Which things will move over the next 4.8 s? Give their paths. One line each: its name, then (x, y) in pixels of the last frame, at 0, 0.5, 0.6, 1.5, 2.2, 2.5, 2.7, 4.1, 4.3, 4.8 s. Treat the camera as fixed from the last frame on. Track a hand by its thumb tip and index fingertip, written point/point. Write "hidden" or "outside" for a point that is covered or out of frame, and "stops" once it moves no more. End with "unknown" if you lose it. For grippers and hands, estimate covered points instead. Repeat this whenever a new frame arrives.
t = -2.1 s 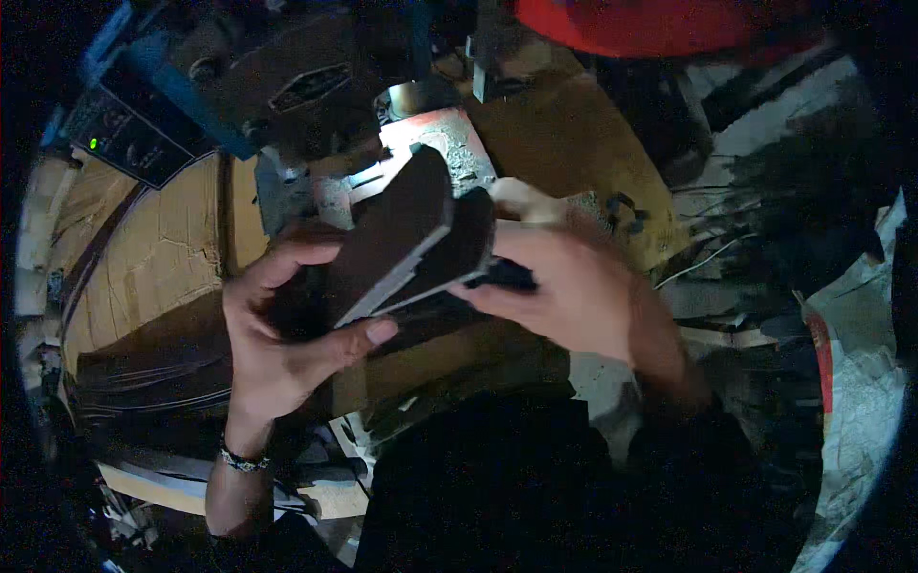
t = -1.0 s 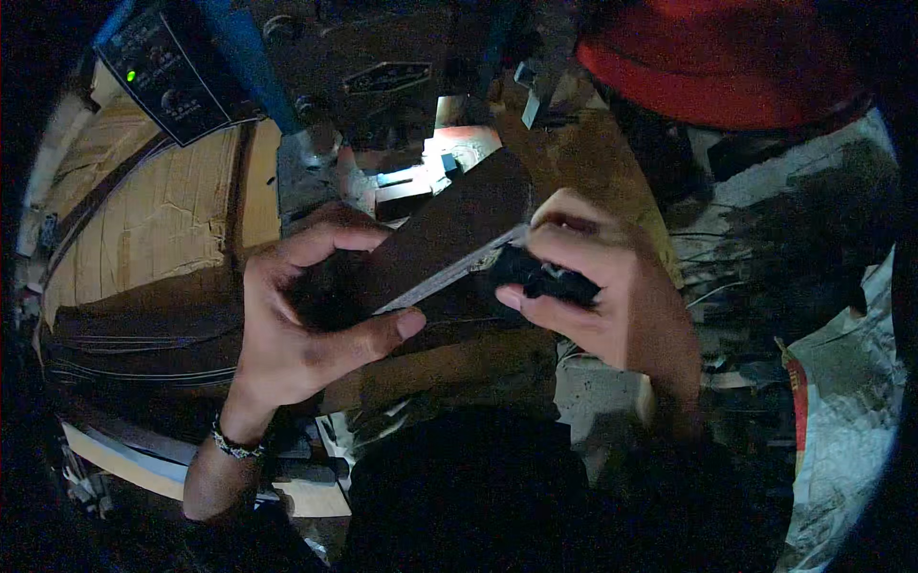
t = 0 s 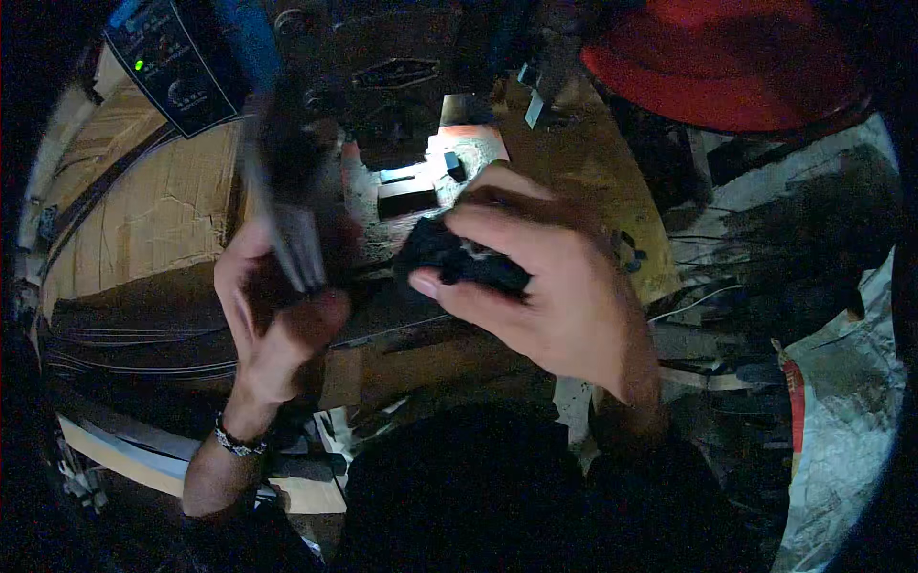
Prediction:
black cloth pad: (459, 261) (496, 273) (471, 292) (453, 284) (608, 231) (535, 278) (455, 292) (588, 258) (464, 289) (469, 301)
stack of brown leather straps: (313, 265) (306, 268) (314, 268) (341, 276) (387, 293) (378, 304) (368, 307) (408, 316) (379, 323) (386, 322)
brown leather strap: hidden hidden hidden hidden (421, 256) (332, 214) (325, 222) (440, 304) (380, 316) (387, 316)
left hand: (348, 311)/(330, 226) (330, 303)/(324, 222) (335, 302)/(330, 223) (343, 310)/(356, 237) (385, 343)/(384, 246) (348, 327)/(365, 246) (338, 328)/(356, 255) (411, 343)/(406, 278) (407, 349)/(400, 279) (411, 352)/(407, 279)
right hand: (432, 291)/(457, 240) (463, 298)/(478, 253) (446, 311)/(459, 267) (431, 313)/(441, 261) (579, 263)/(585, 207) (513, 303)/(532, 231) (433, 315)/(449, 253) (567, 279)/(581, 234) (443, 314)/(460, 258) (465, 323)/(478, 278)

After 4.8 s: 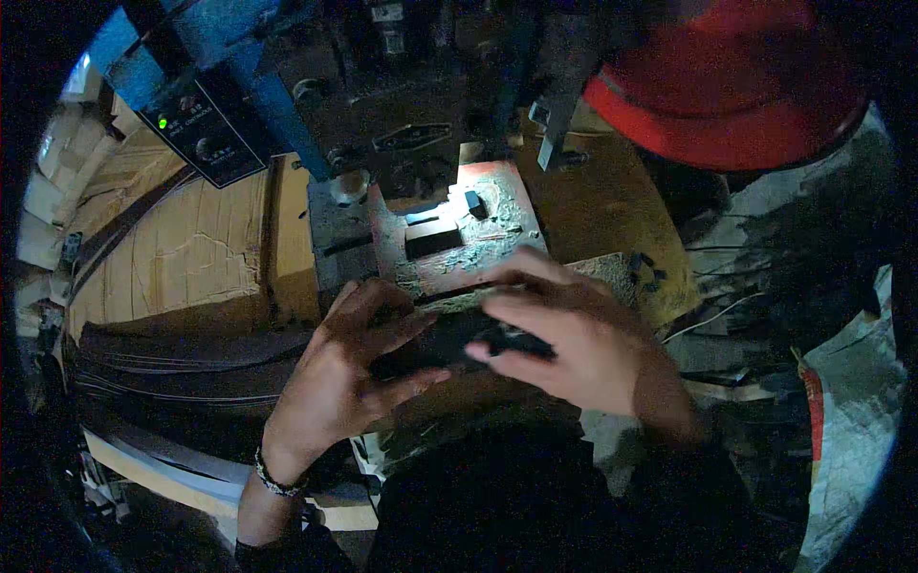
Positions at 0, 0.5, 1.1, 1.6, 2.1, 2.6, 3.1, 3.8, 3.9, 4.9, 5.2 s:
black cloth pad: (491, 334) (647, 250) (651, 258) (625, 257) (642, 254) stops
stack of brown leather straps: (416, 354) (421, 346) (413, 328) (408, 344) (413, 340) (356, 355) stops
brown leather strap: (416, 350) (461, 336) (469, 323) (465, 330) (444, 308) (372, 237) (367, 222) (373, 222) (373, 222) (372, 224) (312, 219)
left hand: (439, 382)/(433, 316) (413, 379)/(411, 302) (380, 377)/(382, 311) (390, 385)/(381, 320) (389, 366)/(380, 303) (360, 264)/(361, 221) (352, 246)/(350, 211) (368, 237)/(361, 207) (368, 239)/(360, 210) (367, 237)/(361, 207) (308, 253)/(311, 215)
right hand: (486, 355)/(497, 314) (635, 251)/(635, 237) (658, 230)/(649, 233) (628, 236)/(628, 232) (657, 225)/(651, 211) (475, 233)/(467, 206) (470, 257)/(458, 226) (467, 249)/(452, 210) (471, 246)/(454, 207) (596, 184)/(594, 254) (589, 244)/(594, 275)

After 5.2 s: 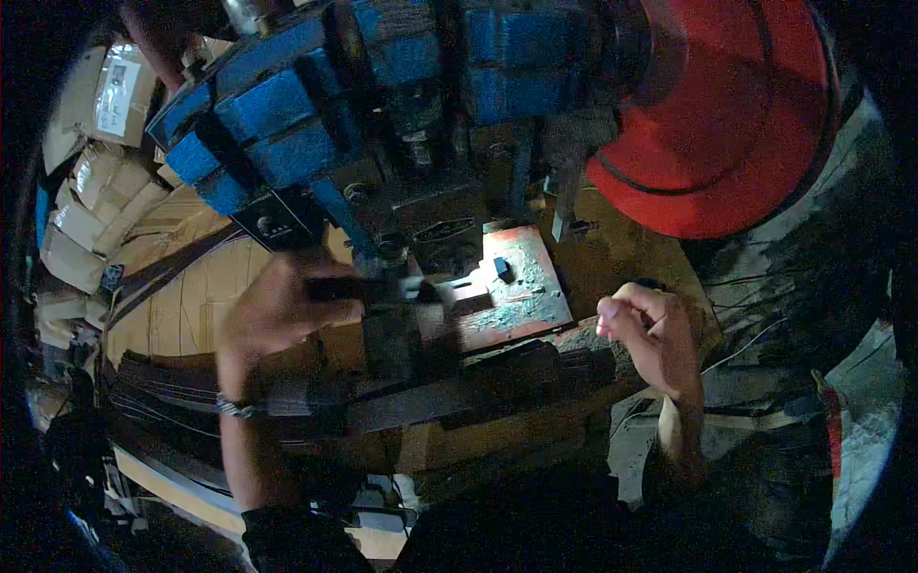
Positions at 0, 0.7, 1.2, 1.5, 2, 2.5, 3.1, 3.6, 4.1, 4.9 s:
brown leather strap: (359, 289) (258, 296) stops
brown leather strap: hidden (444, 367) (409, 295) (417, 285) (414, 286) (419, 287) (395, 286) (325, 325) (207, 299) (207, 299)
brown leather strap: hidden hidden hidden hidden hidden hidden hidden (452, 382) (441, 367) (401, 287)
left hand: (355, 315)/(355, 281) (279, 336)/(268, 304) (398, 309)/(390, 284) (414, 290)/(406, 273) (398, 311)/(389, 275) (399, 296)/(401, 257) (397, 298)/(393, 281) (290, 346)/(288, 309) (360, 369)/(342, 321) (391, 304)/(382, 277)
right hand: (600, 300)/(608, 326) (507, 369)/(499, 322) (496, 305)/(493, 275) (493, 316)/(482, 283) (494, 312)/(480, 278) (511, 303)/(498, 271) (567, 224)/(573, 285) (523, 394)/(507, 344) (514, 359)/(503, 321) (493, 319)/(485, 286)

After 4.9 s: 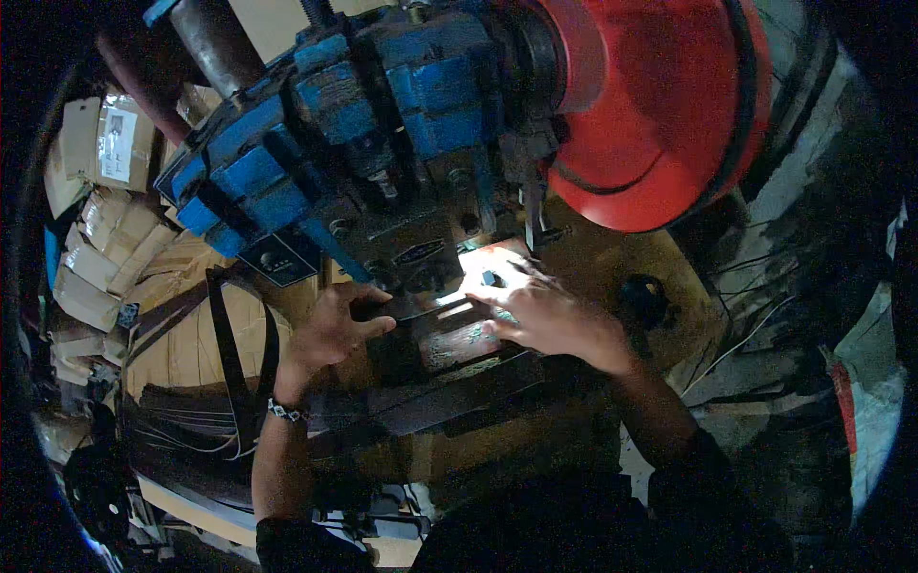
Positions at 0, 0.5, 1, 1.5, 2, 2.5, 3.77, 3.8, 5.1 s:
brown leather strap: (404, 305) (409, 302) (410, 306) (404, 303) (180, 309) (237, 324) stops
brown leather strap: hidden hidden hidden hidden (431, 400) (415, 331) (404, 306) (404, 306) (417, 307)
left hand: (395, 321)/(384, 297) (402, 318)/(391, 297) (397, 318)/(387, 294) (390, 320)/(382, 295) (151, 339)/(149, 320) (400, 355)/(389, 318) (393, 322)/(382, 301) (391, 321)/(380, 297) (409, 323)/(388, 297)
right hand: (492, 329)/(484, 298) (503, 319)/(490, 285) (567, 233)/(570, 280) (521, 345)/(526, 337) (502, 404)/(483, 362) (507, 324)/(498, 289) (480, 332)/(471, 284) (478, 332)/(468, 285) (495, 336)/(483, 290)

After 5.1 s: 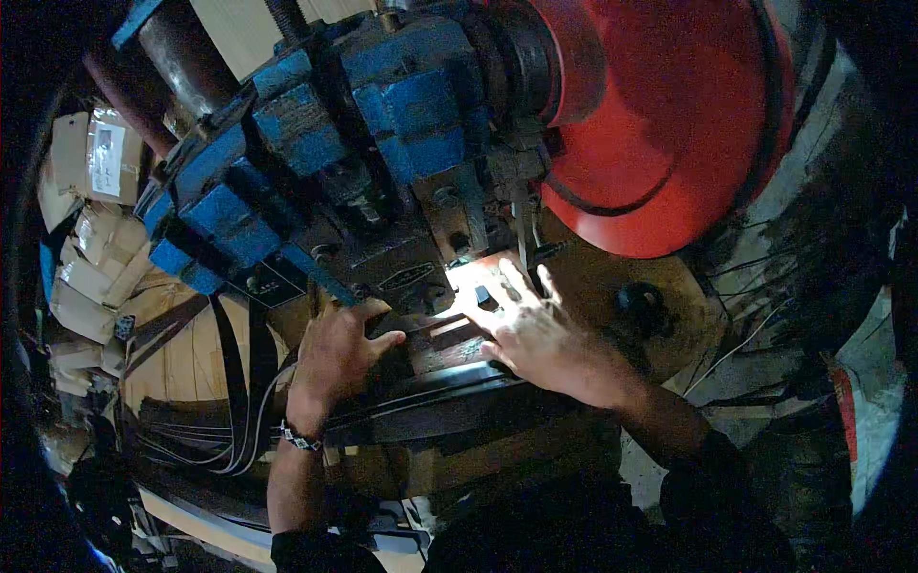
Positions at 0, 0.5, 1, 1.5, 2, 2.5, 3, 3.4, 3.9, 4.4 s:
brown leather strap: (407, 324) (401, 322) (383, 348) (448, 399) (464, 398) (470, 398) (470, 399) (466, 388) (430, 342) (440, 339)
left hand: (400, 340)/(378, 314) (405, 329)/(388, 298) (370, 370)/(359, 337) (458, 431)/(453, 372) (475, 431)/(479, 374) (475, 432)/(474, 375) (478, 429)/(478, 375) (467, 415)/(461, 361) (424, 366)/(421, 331) (441, 363)/(436, 331)
right hand: (488, 351)/(475, 304) (480, 350)/(464, 306) (468, 353)/(467, 303) (485, 421)/(470, 363) (500, 415)/(489, 369) (501, 415)/(490, 371) (502, 413)/(489, 371) (503, 399)/(492, 352) (467, 351)/(461, 317) (471, 348)/(464, 312)

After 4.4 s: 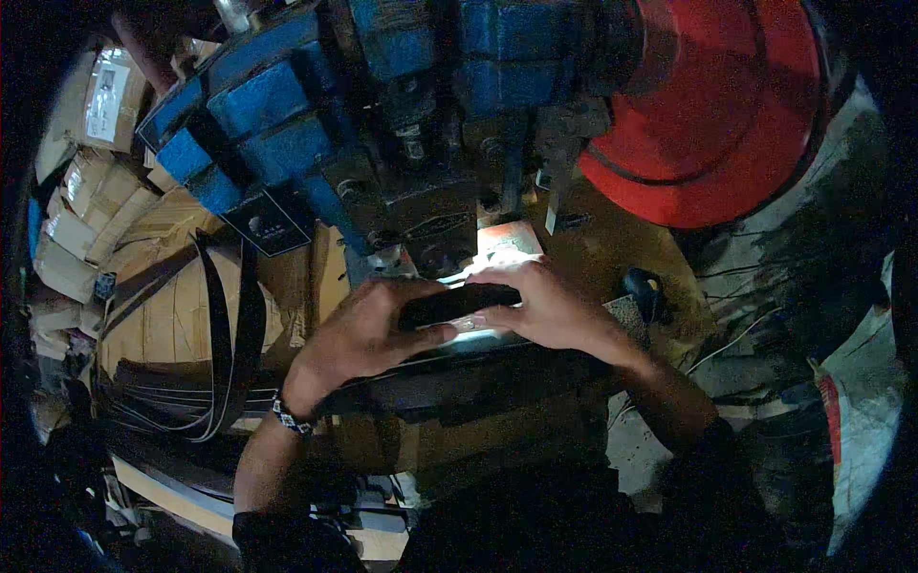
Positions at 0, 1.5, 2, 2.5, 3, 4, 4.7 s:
brown leather strap: (445, 305) (407, 291) (405, 282) (403, 281) (408, 273) (418, 279) (419, 280)
left hand: (446, 330)/(442, 296) (394, 308)/(392, 279) (395, 298)/(388, 276) (390, 288)/(387, 264) (389, 280)/(377, 252) (408, 288)/(397, 258) (408, 291)/(394, 262)
right hand: (476, 317)/(471, 280) (486, 303)/(471, 266) (485, 303)/(476, 265) (470, 292)/(474, 256) (495, 283)/(476, 241) (495, 299)/(476, 257) (499, 293)/(485, 253)

